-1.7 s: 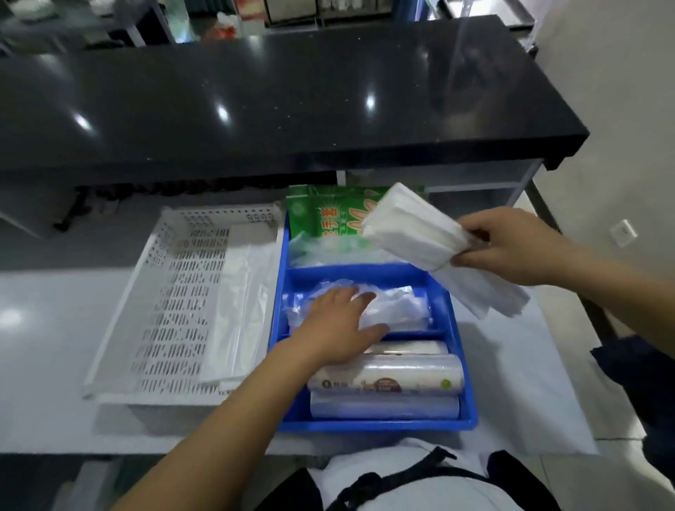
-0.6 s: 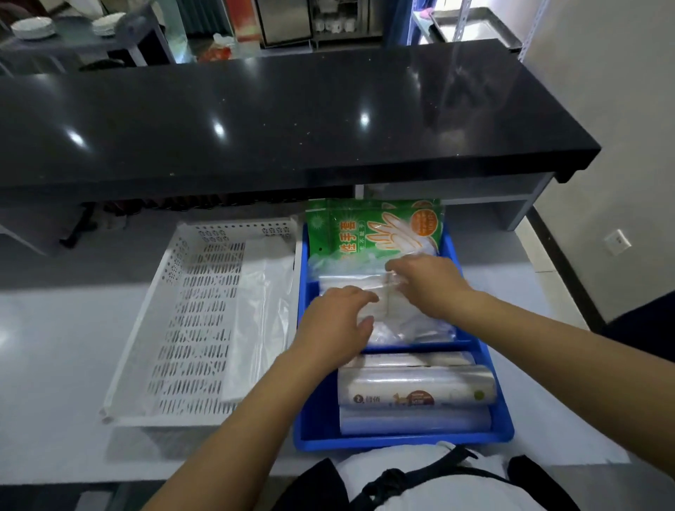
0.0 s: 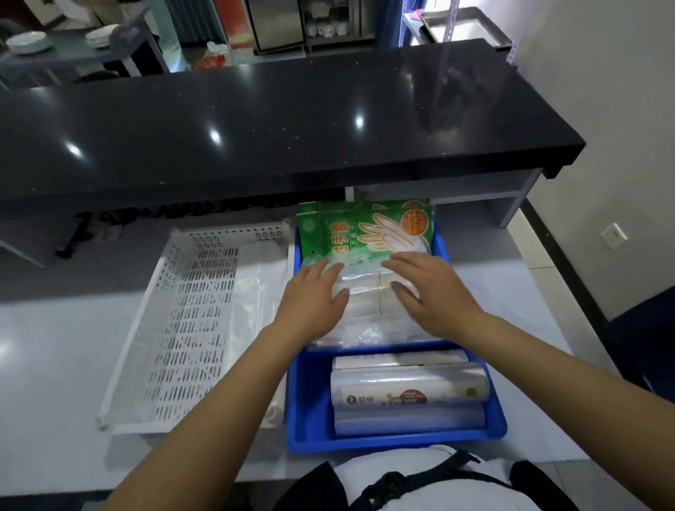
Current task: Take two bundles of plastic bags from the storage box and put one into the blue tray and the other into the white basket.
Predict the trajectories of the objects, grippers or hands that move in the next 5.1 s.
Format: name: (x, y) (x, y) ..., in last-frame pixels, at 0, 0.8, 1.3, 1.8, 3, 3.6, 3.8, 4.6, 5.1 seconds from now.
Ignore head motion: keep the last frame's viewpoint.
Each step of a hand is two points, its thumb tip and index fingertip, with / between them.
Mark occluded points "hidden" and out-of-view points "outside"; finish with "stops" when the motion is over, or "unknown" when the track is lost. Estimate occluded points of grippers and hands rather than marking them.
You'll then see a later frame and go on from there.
left hand: (347, 286)/(340, 259) (363, 286)/(355, 255) (378, 300)/(351, 275) (357, 300)/(348, 265) (370, 323)/(350, 273) (349, 424)/(305, 367) (311, 480)/(266, 423) outside outside
right hand: (391, 282)/(382, 262) (376, 282)/(373, 255) (367, 295)/(377, 284) (405, 301)/(407, 269) (418, 314)/(424, 275) (402, 387)/(385, 335) (337, 450)/(322, 385) outside outside

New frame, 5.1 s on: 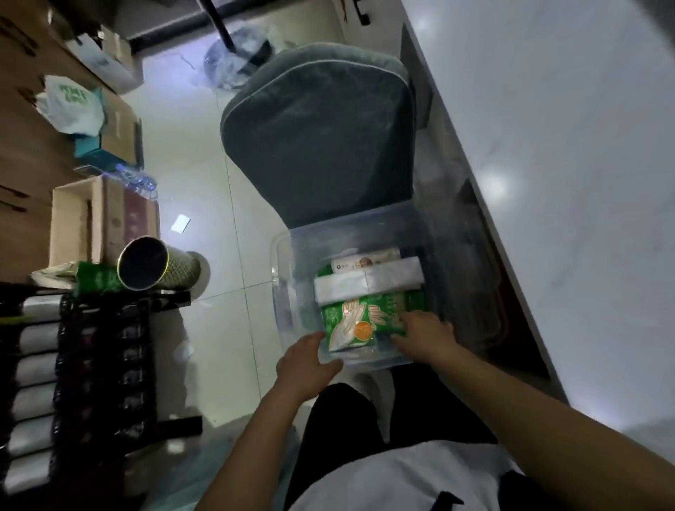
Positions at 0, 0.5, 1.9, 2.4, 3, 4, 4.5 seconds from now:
wide bundle of white plastic bags: (369, 280) (369, 280) (373, 297) (400, 292) (407, 318) (501, 345) outside
narrow bundle of white plastic bags: hidden hidden (353, 255) (353, 255) (367, 266) (382, 254) outside
left hand: (342, 359)/(322, 328) (359, 298)/(350, 275) (363, 306)/(363, 299) (370, 286)/(371, 280) (359, 283)/(372, 271) (369, 253)/(380, 233) (612, 349)/(623, 315)
right hand: (391, 333)/(397, 321) (395, 330)/(404, 319) (386, 295)/(399, 299) (403, 303)/(402, 293) (410, 323)/(412, 316) (504, 359)/(513, 337) outside

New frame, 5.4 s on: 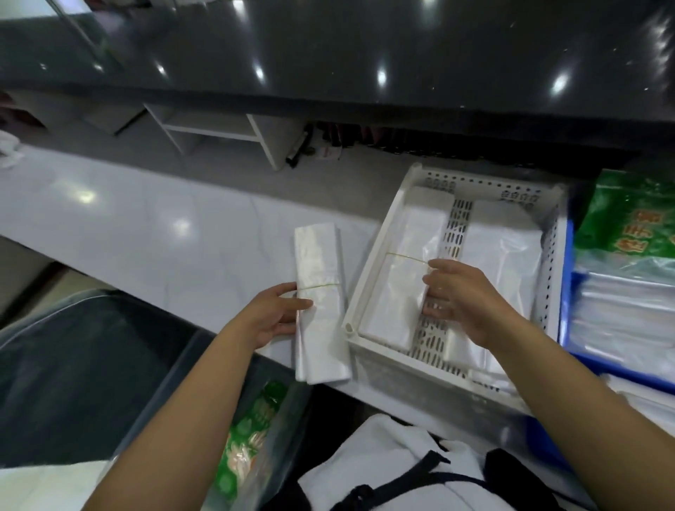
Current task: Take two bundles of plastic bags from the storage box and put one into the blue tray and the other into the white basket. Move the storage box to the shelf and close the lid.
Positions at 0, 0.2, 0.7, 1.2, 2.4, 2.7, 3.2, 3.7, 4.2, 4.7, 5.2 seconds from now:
narrow bundle of white plastic bags: (321, 298) (322, 297) (292, 259) (401, 272) (387, 253) (387, 253) (387, 253) hidden hidden hidden hidden
clear plastic storage box: (237, 432) (237, 432) (237, 432) (237, 432) (237, 432) (237, 432) (237, 432) (232, 426) (246, 426) (210, 477) (205, 489)
left hand: (313, 308)/(307, 290) (323, 302)/(315, 280) (288, 262)/(295, 230) (395, 273)/(404, 238) (352, 295)/(364, 267) (300, 309)/(289, 276) outside outside outside outside outside
right hand: (423, 280)/(423, 265) (426, 286)/(424, 268) (421, 281)/(420, 265) (431, 269)/(426, 257) (405, 269)/(434, 243) (309, 302)/(307, 266) (245, 482)/(234, 433) (265, 488)/(268, 443) outside/(277, 485) (224, 443)/(240, 405) (220, 408)/(231, 398)

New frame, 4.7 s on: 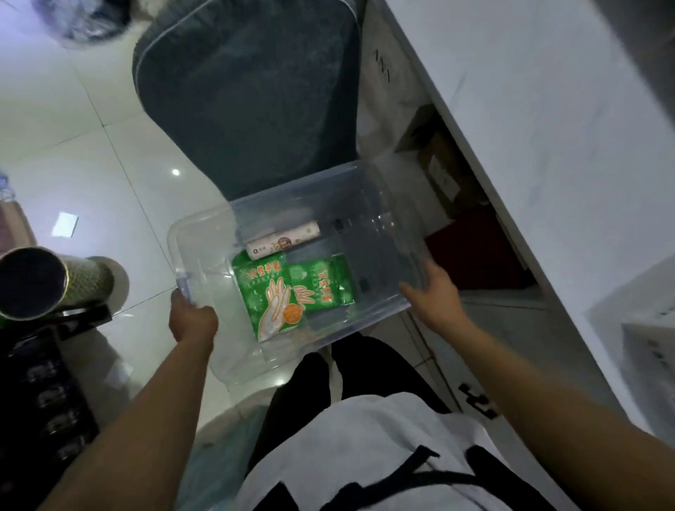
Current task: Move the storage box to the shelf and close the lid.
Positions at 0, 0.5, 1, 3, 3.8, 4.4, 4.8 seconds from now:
clear plastic storage box: (301, 274) (286, 255) (292, 329) outside outside outside outside
left hand: (202, 312)/(196, 298) (179, 325)/(171, 299) (192, 325)/(193, 323) outside outside outside outside
right hand: (399, 286)/(418, 262) (372, 239)/(374, 235) (409, 293)/(414, 299) outside outside outside outside

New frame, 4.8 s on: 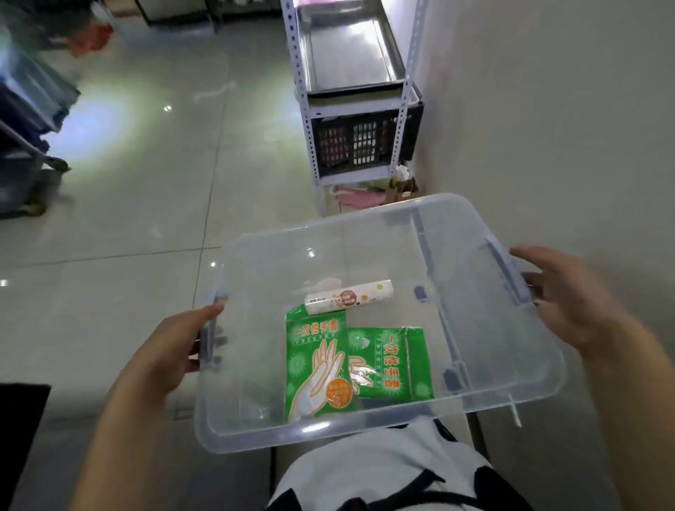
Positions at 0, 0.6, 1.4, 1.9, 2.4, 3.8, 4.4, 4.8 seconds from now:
clear plastic storage box: (371, 327) (242, 187) (185, 59) (175, 24) (168, 15) (263, 107) (275, 124) (273, 125)
left hand: (224, 301)/(222, 313) (130, 188)/(134, 205) (107, 35)/(109, 44) (118, 0)/(114, 1) outside (264, 71)/(263, 69) (275, 88)/(276, 88) (294, 73)/(298, 74)
right hand: (510, 244)/(496, 250) (293, 93)/(291, 97) (225, 5)/(220, 9) outside outside (260, 107)/(259, 113) (271, 132)/(277, 135) (275, 129)/(282, 133)

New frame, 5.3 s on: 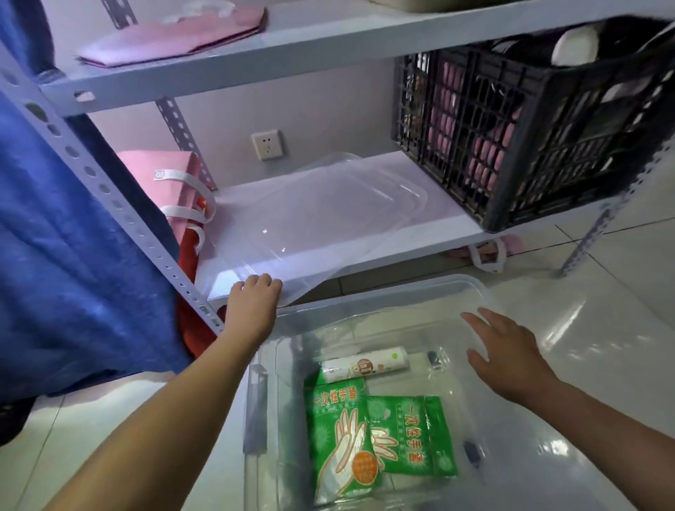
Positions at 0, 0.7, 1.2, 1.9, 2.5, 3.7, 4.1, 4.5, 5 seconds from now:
clear plastic storage box: (395, 406) (395, 406) (395, 406) (395, 406) (395, 406) (401, 416) (411, 395) (398, 262) (359, 200)
clear plastic box lid: (322, 223) (378, 184) (398, 377) (390, 393) (387, 391) (398, 375) (403, 320) (381, 185) (348, 136)
left hand: (263, 300)/(270, 291) (135, 109)/outside (233, 287)/(212, 261) (253, 380)/(250, 345) (265, 406)/(254, 391) (255, 482)/(268, 447) (216, 439)/(237, 397) (146, 309)/(187, 279) (218, 214)/(200, 203)
right hand: (467, 346)/(467, 308) (529, 247)/(584, 214) (568, 337)/(568, 322) (500, 345)/(508, 326) (511, 358)/(516, 350) (567, 403)/(564, 395) (629, 359)/(590, 347) (649, 196)/(589, 188) (489, 172)/(515, 146)

